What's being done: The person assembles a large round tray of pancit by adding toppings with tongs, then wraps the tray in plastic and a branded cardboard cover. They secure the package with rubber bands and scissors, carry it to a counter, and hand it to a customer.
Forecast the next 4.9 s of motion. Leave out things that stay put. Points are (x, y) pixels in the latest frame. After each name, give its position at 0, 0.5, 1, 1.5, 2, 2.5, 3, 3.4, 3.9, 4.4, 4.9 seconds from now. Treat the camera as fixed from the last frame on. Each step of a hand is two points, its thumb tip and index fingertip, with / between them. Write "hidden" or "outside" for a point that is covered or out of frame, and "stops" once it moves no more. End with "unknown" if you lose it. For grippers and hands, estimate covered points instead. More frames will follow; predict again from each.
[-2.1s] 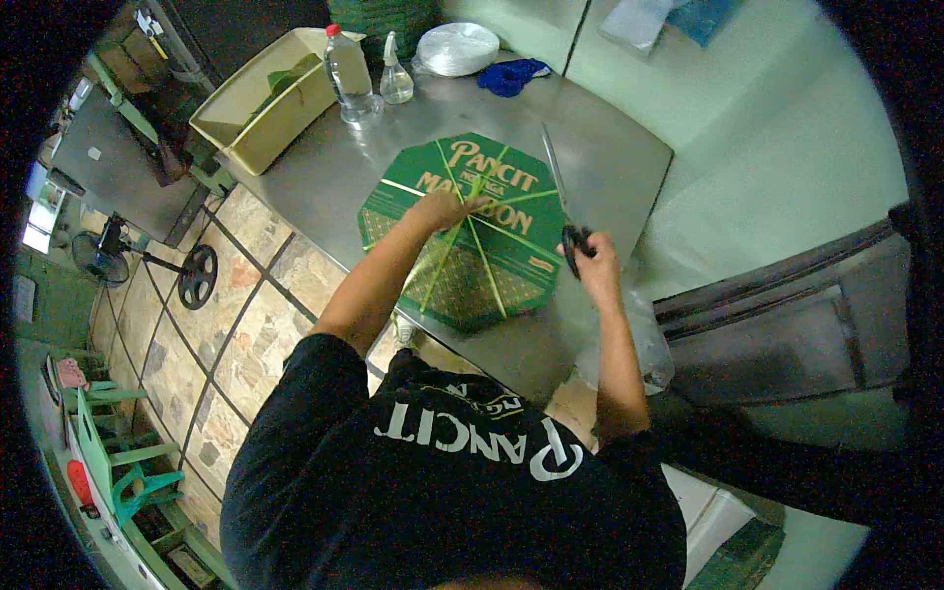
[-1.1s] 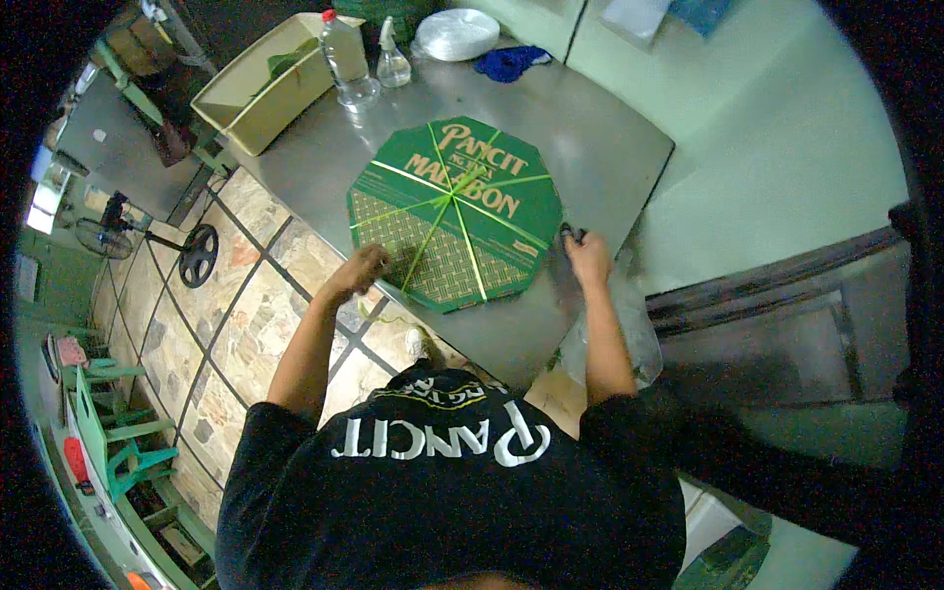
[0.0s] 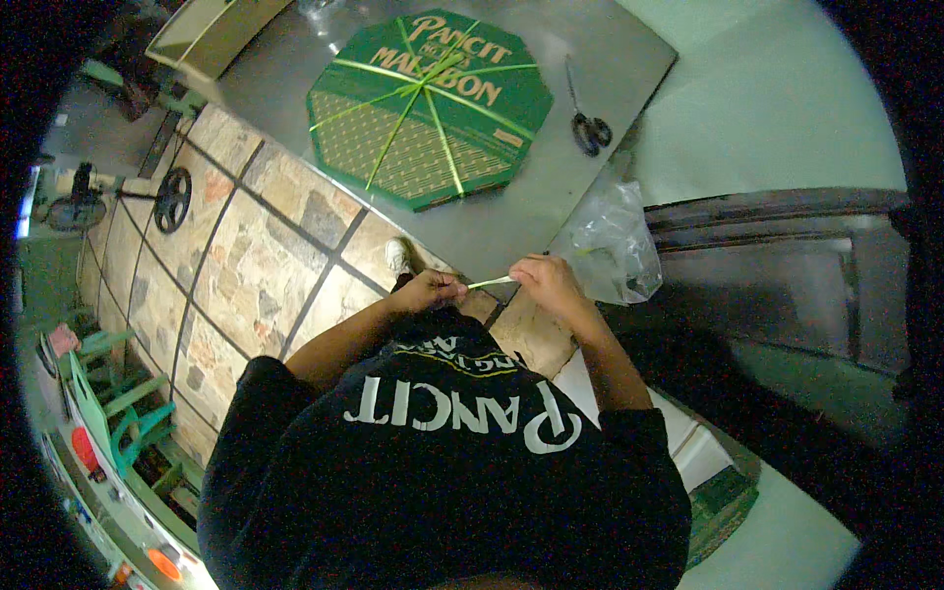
green octagonal pancit box tied with ribbon: (429, 106) (429, 106) (440, 111) (273, 241) (142, 333) (83, 342) (61, 318) (50, 273) (42, 237) hidden hidden
yellow-green ribbon offcut: (490, 282) (460, 289) hidden hidden hidden hidden hidden hidden hidden hidden hidden
left hand: (468, 287)/(469, 294) (421, 299)/(418, 289) (367, 448)/(370, 449) (242, 315)/(270, 298) (149, 391)/(164, 381) (99, 388)/(112, 379) (72, 359)/(78, 351) (55, 307)/(62, 301) (45, 262)/(49, 256) (39, 226)/(42, 223) unknown
right hand: (517, 277)/(518, 275) (502, 178)/(505, 178) (439, 85)/(440, 83) (237, 221)/(252, 217) (119, 331)/(127, 326) (66, 345)/(70, 339) (50, 321)/(53, 317) (40, 274)/(44, 271) (34, 235)/(36, 233) unknown

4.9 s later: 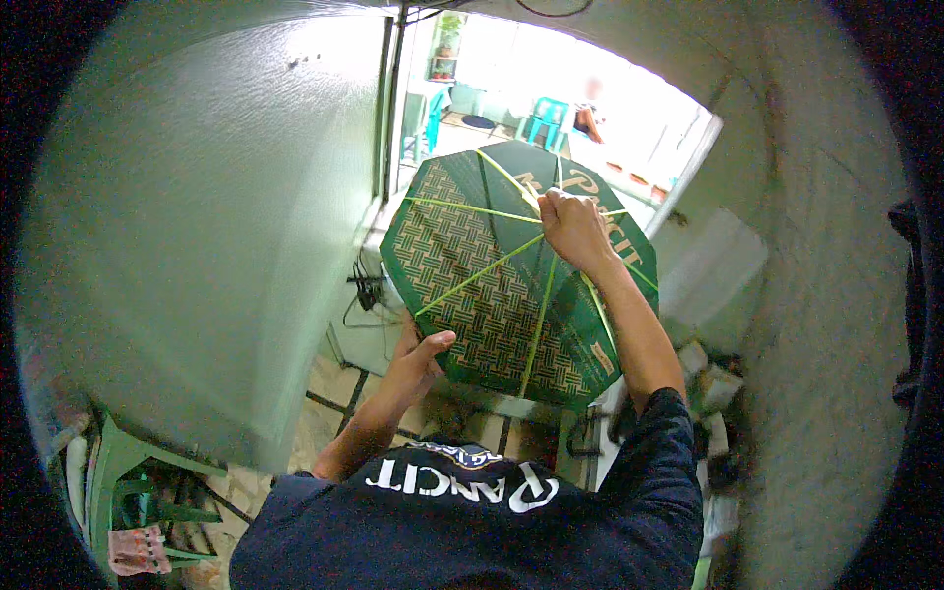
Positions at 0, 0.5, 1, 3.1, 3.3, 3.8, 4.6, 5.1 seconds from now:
green octagonal pancit box tied with ribbon: (518, 271) (491, 215) stops
left hand: (448, 341)/(432, 301) (463, 247)/(446, 236) (446, 245)/(433, 249) (551, 240)/(552, 228) (568, 287)/(569, 280) (561, 293)/(551, 293) (568, 296)/(549, 297) (569, 298)/(550, 298)
right hand: (540, 204)/(547, 213) (494, 173)/(497, 180) (491, 169)/(495, 178) (754, 266)/(767, 222) (740, 333)/(759, 294) (720, 482)/(757, 440) (619, 284)/(600, 311) (617, 276)/(598, 304)

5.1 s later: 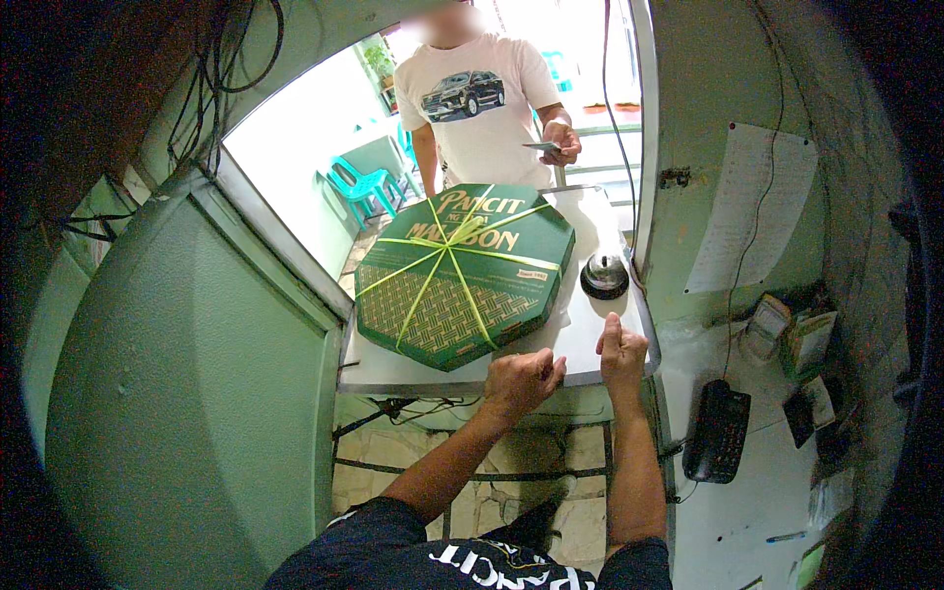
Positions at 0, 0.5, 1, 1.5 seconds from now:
blue banknote: (543, 147) (543, 147) (543, 147) (566, 306)
right hand: (614, 311)/(606, 350) (615, 314)/(606, 350) (619, 329)/(610, 322) (572, 286)/(589, 293)

